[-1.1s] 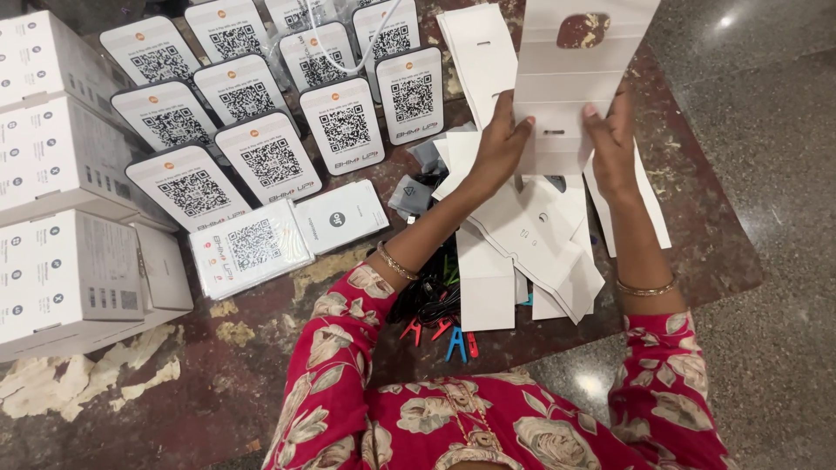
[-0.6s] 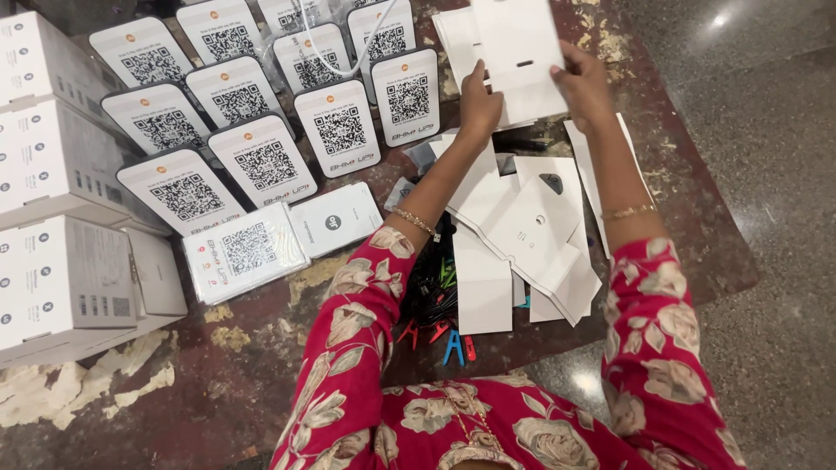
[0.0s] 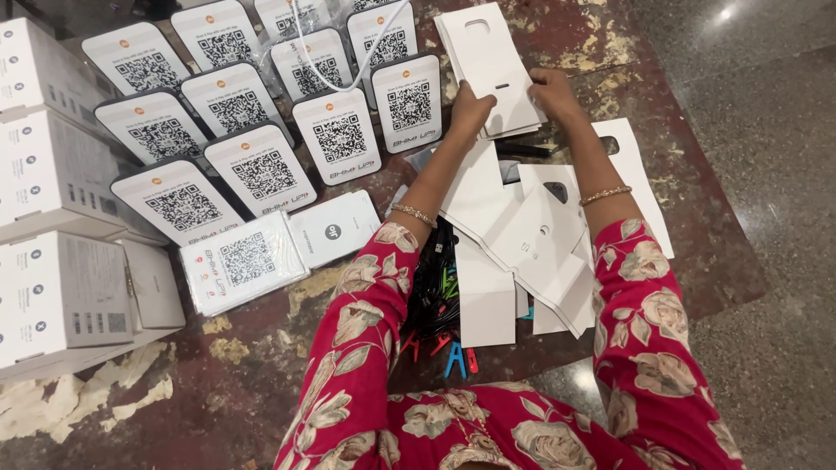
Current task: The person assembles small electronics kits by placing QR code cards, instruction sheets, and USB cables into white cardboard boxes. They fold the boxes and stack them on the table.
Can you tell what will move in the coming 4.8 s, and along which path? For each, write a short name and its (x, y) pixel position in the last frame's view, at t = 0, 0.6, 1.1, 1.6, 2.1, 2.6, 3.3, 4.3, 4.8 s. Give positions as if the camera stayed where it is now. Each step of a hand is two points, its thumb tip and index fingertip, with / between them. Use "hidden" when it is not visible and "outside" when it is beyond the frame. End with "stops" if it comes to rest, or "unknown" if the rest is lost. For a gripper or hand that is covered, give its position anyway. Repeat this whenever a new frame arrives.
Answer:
white cardboard insert with window and slot: (631, 185) (631, 185) (620, 199) (587, 147) (528, 89) (492, 64) (487, 66) (480, 79) (480, 79)
left hand: (495, 99)/(464, 78) (498, 106)/(467, 76) (516, 131)/(498, 87) (585, 153)/(577, 111) (516, 93)/(500, 69) (497, 103)/(472, 70) (497, 103)/(475, 78) (461, 176)/(463, 147) (453, 180)/(432, 149)
right hand: (529, 90)/(518, 81) (560, 108)/(568, 82) (583, 163)/(638, 109) (569, 85)/(643, 7) (565, 83)/(574, 38) (522, 60)/(518, 49) (519, 85)/(515, 78) (526, 189)/(525, 164) (543, 179)/(545, 158)

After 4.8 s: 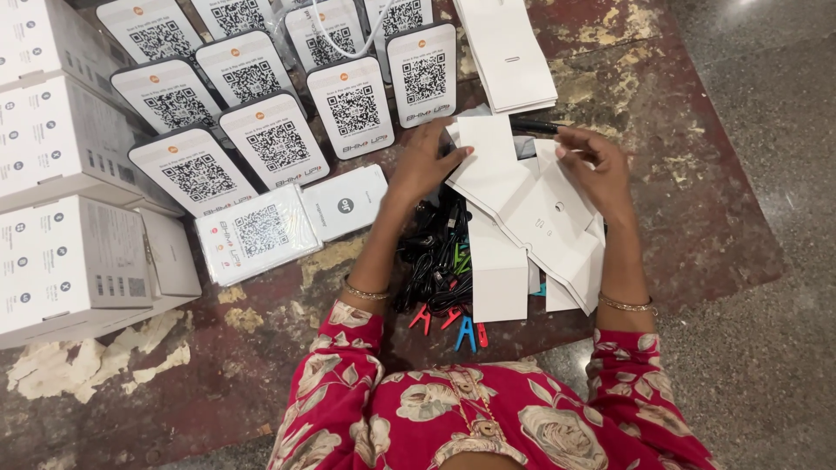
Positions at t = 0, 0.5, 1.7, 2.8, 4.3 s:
white cross-shaped cardboard insert with round hole: (536, 211) (536, 205) (564, 41) (514, 39) (512, 39)
white cardboard insert with window and slot: (576, 166) (576, 166) (576, 166) (576, 166) (597, 173)
left hand: (468, 152)/(449, 120) (464, 136)/(470, 115) (535, 68)/(509, 29) (500, 71)/(485, 30) (482, 141)/(467, 99)
right hand: (560, 153)/(563, 132) (558, 154)/(560, 131) (608, 62)/(618, 26) (544, 49)/(546, 39) (594, 102)/(591, 90)

